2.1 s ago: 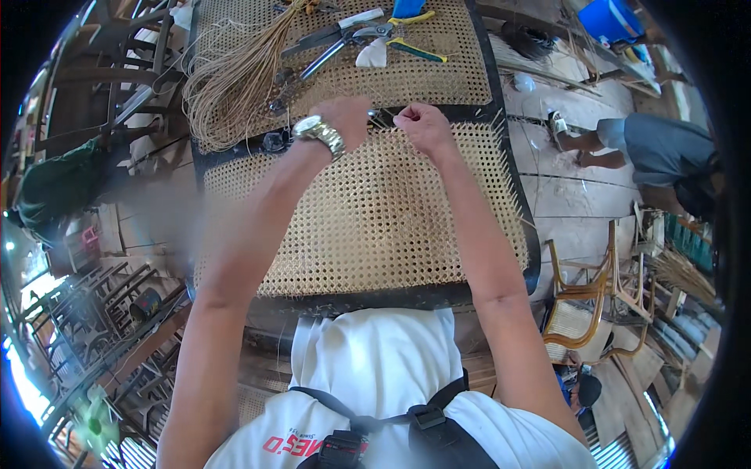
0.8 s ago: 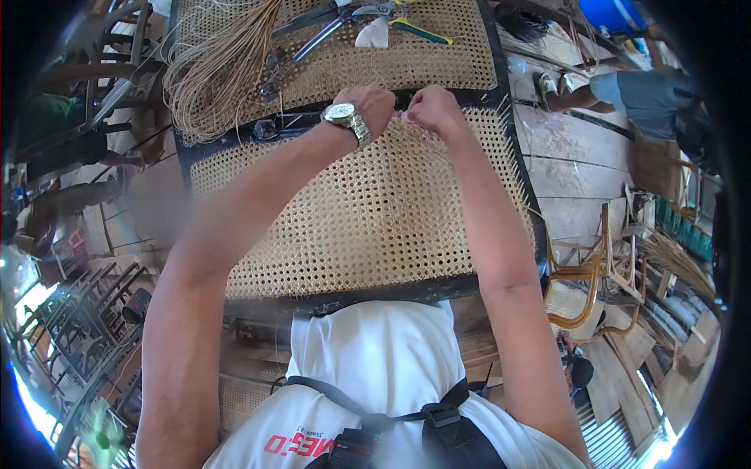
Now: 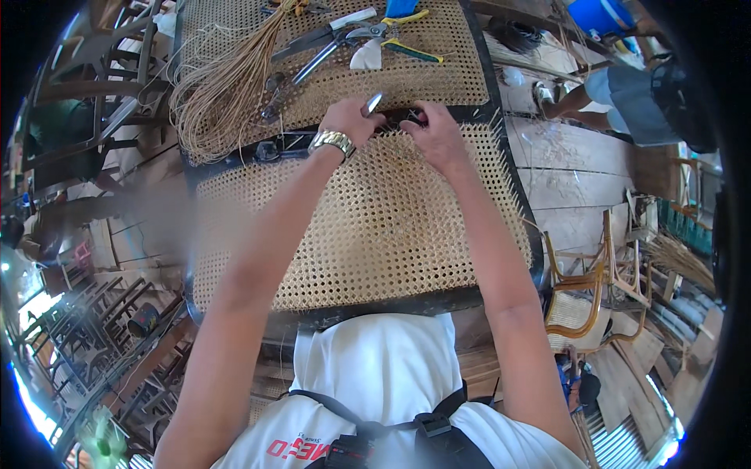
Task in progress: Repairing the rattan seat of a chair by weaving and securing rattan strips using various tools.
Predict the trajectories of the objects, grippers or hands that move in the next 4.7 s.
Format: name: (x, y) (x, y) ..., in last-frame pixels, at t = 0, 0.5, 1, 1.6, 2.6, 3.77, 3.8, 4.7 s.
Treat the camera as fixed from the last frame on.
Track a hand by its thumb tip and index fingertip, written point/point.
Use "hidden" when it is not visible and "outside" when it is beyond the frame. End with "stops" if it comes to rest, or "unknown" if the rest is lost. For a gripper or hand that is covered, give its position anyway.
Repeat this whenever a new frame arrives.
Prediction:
small metal knife: (372, 104) (380, 96) (330, 131) hidden (377, 282) (360, 262) (341, 269) (306, 298)
left hand: (385, 119)/(361, 121) (381, 109)/(371, 109) (359, 137)/(346, 128) outside (399, 299)/(374, 283) (368, 267)/(340, 264) (358, 269)/(331, 263) (302, 279)/(295, 285)
right hand: (407, 122)/(418, 106) (491, 76)/(504, 90) (542, 116)/(568, 116) (520, 216)/(537, 204) (545, 205)/(545, 207) (526, 258)/(536, 244) (506, 267)/(517, 253) (354, 61)/(365, 42)

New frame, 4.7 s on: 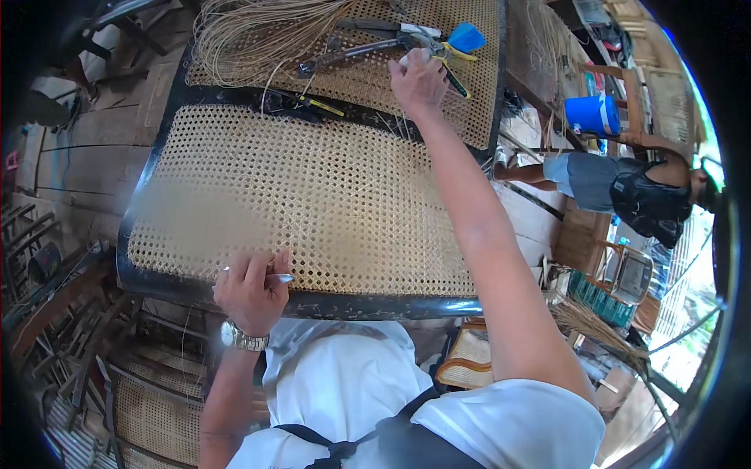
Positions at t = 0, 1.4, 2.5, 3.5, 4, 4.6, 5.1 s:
small metal knife: (279, 278) (444, 191) (497, 199) (471, 137) (388, 264) hidden hidden
small white cloth: (408, 59) (470, 248) (455, 211) (467, 226) (486, 34) (314, 125) (314, 125)
left hand: (279, 254)/(269, 259) (434, 192)/(431, 185) (488, 185)/(488, 185) (482, 164)/(474, 163) (423, 262)/(406, 251) (303, 219)/(290, 211) (400, 211)/(383, 207)
right hand: (394, 66)/(412, 55) (469, 240)/(469, 227) (453, 217)/(441, 201) (462, 221)/(450, 211) (495, 48)/(484, 37) (353, 146)/(364, 123) (453, 209)/(455, 209)

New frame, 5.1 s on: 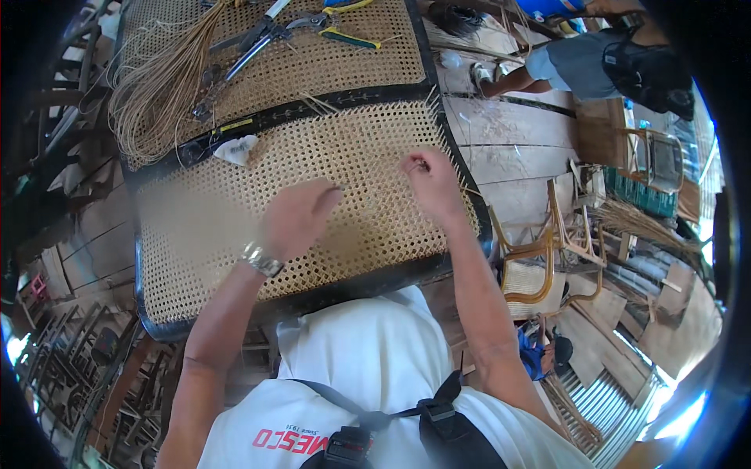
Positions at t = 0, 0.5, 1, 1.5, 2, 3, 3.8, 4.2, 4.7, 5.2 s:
small metal knife: hidden hidden (392, 166) (395, 167) (397, 168) (385, 161) (393, 165) (386, 159) (377, 151) hidden
short rattan strip: hidden (454, 173) (421, 176) (423, 177) (421, 178) (401, 162) (401, 163) (419, 173) (401, 165) (404, 166)
left hand: (335, 192)/(324, 193) (437, 216)/(434, 204) (392, 166)/(378, 166) (393, 165)/(386, 162) (398, 171)/(372, 169) (382, 159)/(367, 159) (393, 159)/(371, 170) (342, 125)/(305, 123) (373, 155)/(350, 157) (370, 161)/(365, 161)
right hand: (407, 160)/(411, 158) (467, 131)/(462, 132) (438, 169)/(435, 170) (440, 166)/(437, 168) (422, 171)/(424, 170) (411, 157)/(416, 158) (403, 168)/(410, 168) (425, 164)/(427, 161) (408, 160)/(413, 164) (409, 156)/(416, 156)

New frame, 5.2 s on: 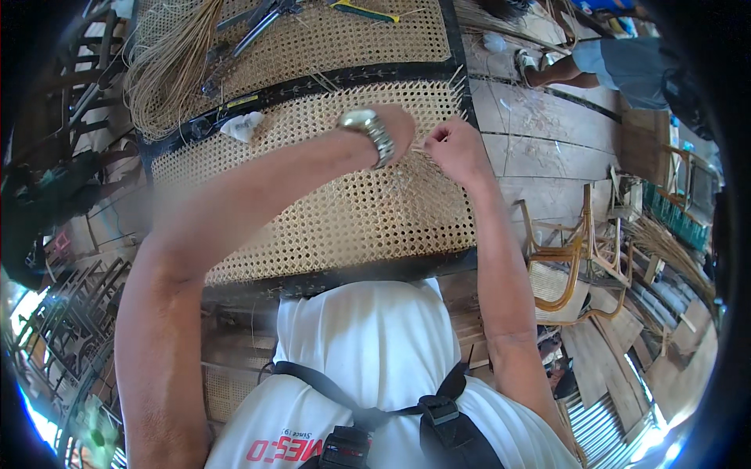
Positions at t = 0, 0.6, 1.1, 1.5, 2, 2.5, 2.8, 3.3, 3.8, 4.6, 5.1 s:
small metal knife: hidden hidden (408, 125) (358, 92) (409, 125) (330, 79) (196, 143) (227, 183) (218, 186) (370, 135) (376, 137)
left hand: (384, 143)/(380, 142) (313, 75)/(281, 82) (394, 141)/(378, 129) (355, 109)/(334, 104) (400, 137)/(383, 132) (334, 96)/(311, 98) (210, 154)/(197, 159) (237, 189)/(226, 187) (224, 196)/(217, 193) (364, 134)/(354, 137) (376, 132)/(364, 130)
right hand: (428, 141)/(437, 141) (436, 162)/(446, 150) (439, 165)/(442, 164) (430, 164)/(433, 165) (439, 164)/(442, 160) (437, 158)/(442, 139) (395, 197)/(394, 182) (423, 149)/(426, 147) (407, 139)/(412, 136) (434, 130)/(434, 131) (429, 137)/(429, 140)

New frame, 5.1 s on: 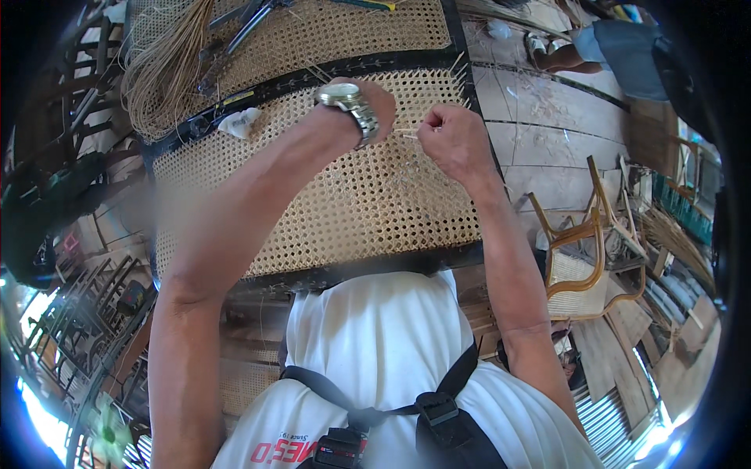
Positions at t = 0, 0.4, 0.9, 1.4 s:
left hand: (375, 124)/(363, 122) (377, 135)/(369, 136) (382, 133)/(361, 135) (382, 130)/(372, 129)

